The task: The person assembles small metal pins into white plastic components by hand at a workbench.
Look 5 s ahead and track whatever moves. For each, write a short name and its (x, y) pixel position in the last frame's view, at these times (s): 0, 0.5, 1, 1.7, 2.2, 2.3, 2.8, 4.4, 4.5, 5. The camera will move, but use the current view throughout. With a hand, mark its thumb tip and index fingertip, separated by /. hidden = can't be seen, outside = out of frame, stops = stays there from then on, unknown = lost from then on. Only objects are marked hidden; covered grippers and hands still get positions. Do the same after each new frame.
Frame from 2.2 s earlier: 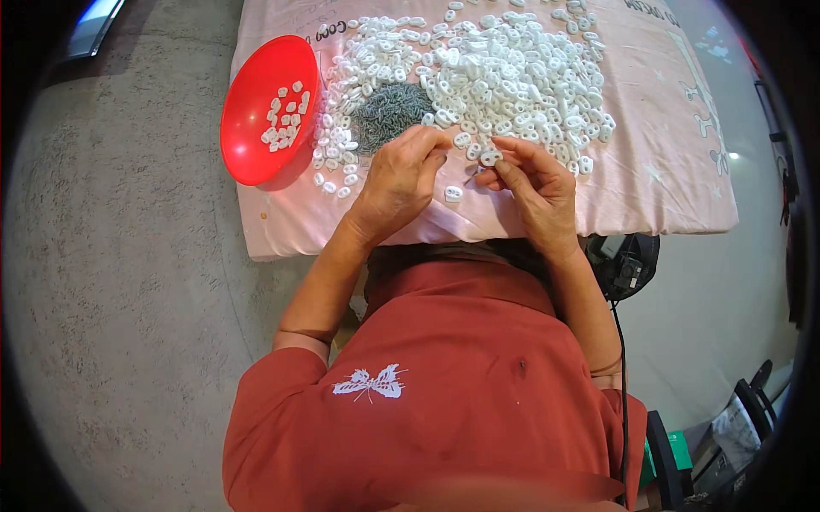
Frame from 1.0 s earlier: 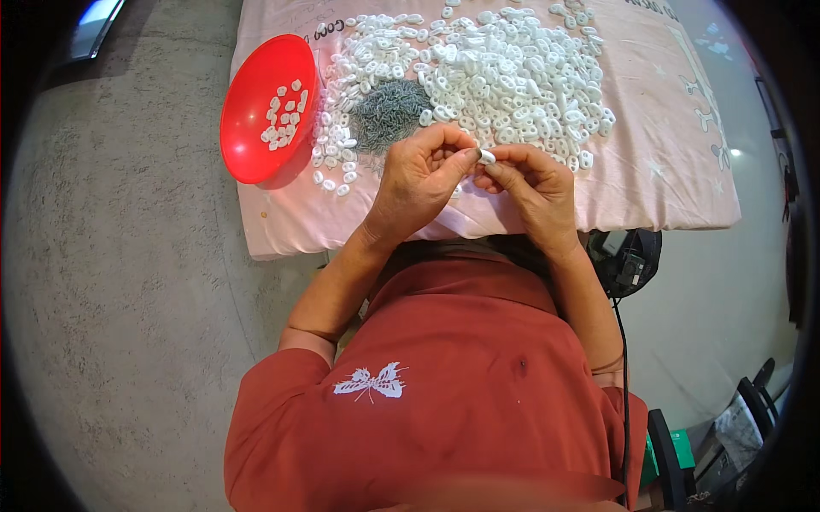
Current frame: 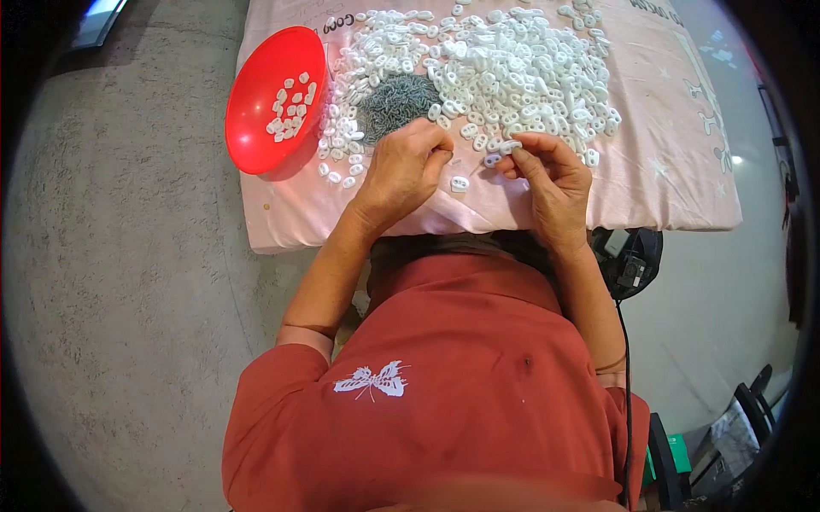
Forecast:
white plastic two-hole piece: (509, 146) (505, 147) (506, 147) (519, 144) (548, 135) (548, 135) (534, 136) (506, 146) stops
left hand: (447, 153)/(444, 151) (476, 164)/(471, 161) (444, 150)/(441, 149) (440, 142)/(437, 141) (456, 141)/(458, 138) (459, 135)/(462, 132) (482, 131)/(482, 126) (488, 145)/(497, 138) (488, 145)/(497, 138) (481, 143)/(486, 136)
right hand: (516, 154)/(511, 139) (514, 157)/(509, 140) (514, 156)/(513, 138) (526, 152)/(526, 138) (555, 144)/(559, 132) (554, 144)/(558, 132) (541, 146)/(543, 133) (516, 155)/(509, 133) stops

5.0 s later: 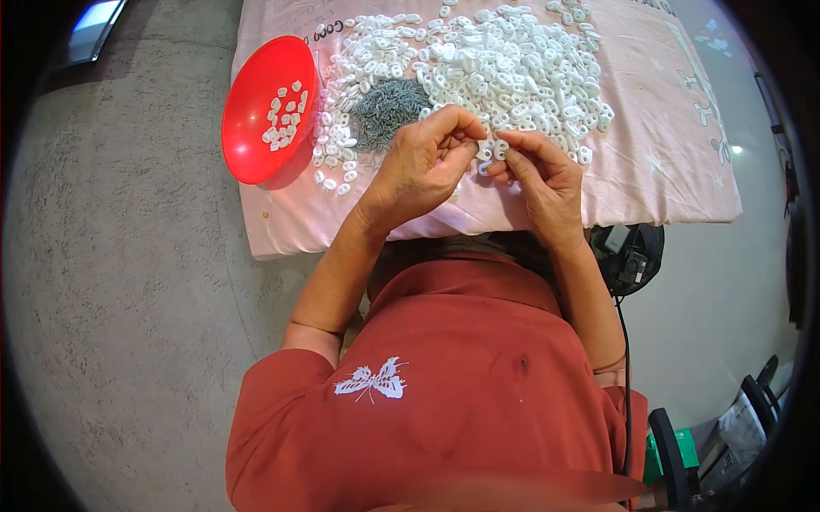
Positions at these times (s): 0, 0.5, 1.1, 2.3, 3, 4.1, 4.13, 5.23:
left hand: (471, 145)/(477, 138) (476, 151)/(483, 141) (476, 146)/(480, 138) (472, 145)/(481, 139) (453, 136)/(457, 131) (449, 158)/(448, 155) (449, 155)/(450, 153) (478, 143)/(484, 141)
right hand: (509, 155)/(498, 137) (503, 159)/(493, 135) (507, 155)/(498, 131) (506, 157)/(495, 133) (502, 154)/(497, 148) (501, 159)/(496, 157) (501, 159)/(496, 158) (494, 164)/(494, 162)

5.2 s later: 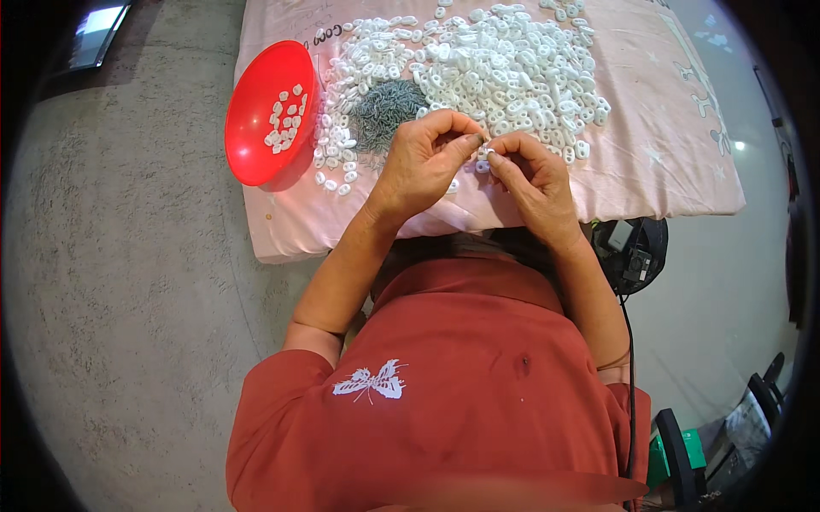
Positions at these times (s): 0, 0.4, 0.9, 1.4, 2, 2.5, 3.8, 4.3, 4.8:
white plastic two-hole piece: (486, 151) (489, 153) (493, 154) (490, 146) (499, 144) (502, 141) (500, 144) stops
left hand: (475, 141)/(480, 138) (476, 143)/(479, 141) (485, 145)/(487, 142) (476, 139)/(483, 135) (476, 141)/(474, 138) (483, 154)/(481, 143) stops
right hand: (491, 160)/(491, 159) (492, 159)/(491, 159) (497, 157)/(495, 156) (499, 153)/(494, 152) (502, 150)/(491, 131) (513, 145)/(493, 125) (510, 148)/(490, 129) (508, 151)/(488, 131) (504, 152)/(494, 142)

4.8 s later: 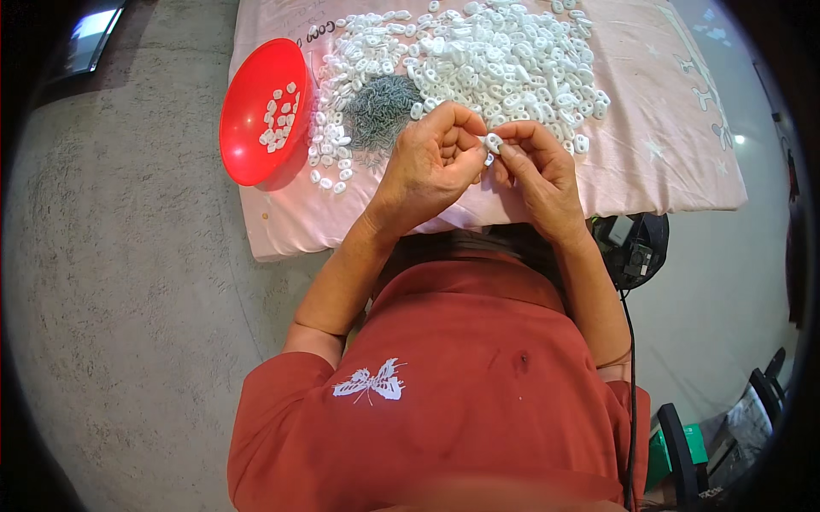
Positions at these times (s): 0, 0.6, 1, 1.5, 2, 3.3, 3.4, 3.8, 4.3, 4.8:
white plastic two-hole piece: (493, 142) (492, 144) (494, 145) (493, 147) (490, 151) (489, 160) (487, 162) (491, 161) (490, 155) (490, 155)
left hand: (479, 151)/(481, 137) (478, 151)/(483, 135) (486, 153)/(486, 135) (492, 175)/(492, 134) (491, 174)/(496, 136) (488, 177)/(490, 150) (487, 178)/(489, 151) (493, 176)/(494, 150) (493, 172)/(492, 144) (492, 167)/(500, 142)
right hand: (501, 147)/(491, 137) (503, 151)/(490, 138) (504, 149)/(491, 138) (507, 149)/(498, 141) (503, 154)/(499, 148) (502, 161)/(498, 159) (500, 162)/(497, 161) (501, 163)/(502, 161) (501, 157)/(501, 154) (501, 156)/(502, 154)

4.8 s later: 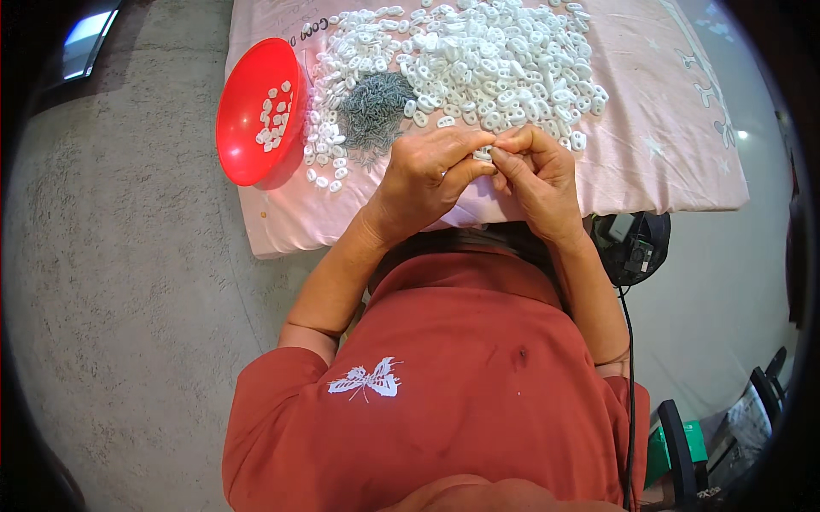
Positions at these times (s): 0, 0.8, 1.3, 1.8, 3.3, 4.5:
white plastic two-hole piece: (484, 152) (472, 137) hidden hidden hidden hidden
white plastic oval shell: (480, 156) (469, 140) hidden hidden hidden hidden
white plastic two-hole piece: (446, 122) (446, 122) (446, 122) (446, 122) (446, 122) (471, 130)
left hand: (486, 165)/(494, 139) (468, 146)/(471, 123) (269, 114)/(265, 102) (393, 147)/(394, 144) (439, 126)/(443, 120) (459, 133)/(469, 115)
right hand: (496, 153)/(497, 152) (509, 141)/(499, 133) (508, 141)/(498, 132) (487, 156)/(482, 151) (533, 131)/(525, 122) (488, 146)/(485, 136)

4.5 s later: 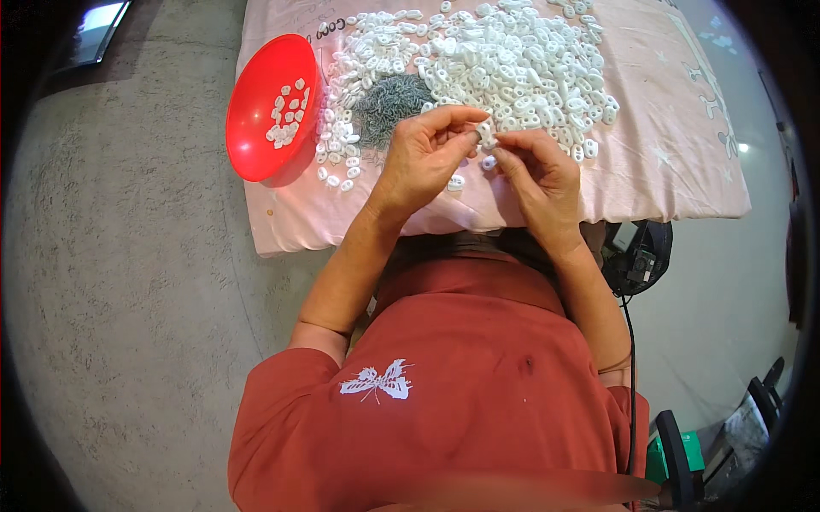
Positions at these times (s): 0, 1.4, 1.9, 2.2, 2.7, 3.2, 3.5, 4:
white plastic two-hole piece: (487, 134) (505, 142) (504, 143) (506, 142) (508, 142) (510, 143) (501, 146) (496, 143)
small metal pin: hidden hidden hidden hidden hidden hidden (471, 128) (487, 138)
left hand: (475, 137)/(485, 119) (458, 128)/(457, 126) (451, 130)/(449, 124) (448, 141)/(448, 137) (448, 150)/(448, 150) (449, 132)/(450, 127) (461, 133)/(466, 121) (478, 139)/(481, 136)
right hand: (502, 151)/(500, 141) (512, 150)/(505, 132) (511, 150)/(503, 134) (513, 150)/(507, 131) (517, 149)/(513, 129) (516, 150)/(507, 134) (511, 152)/(501, 141) (504, 152)/(502, 148)

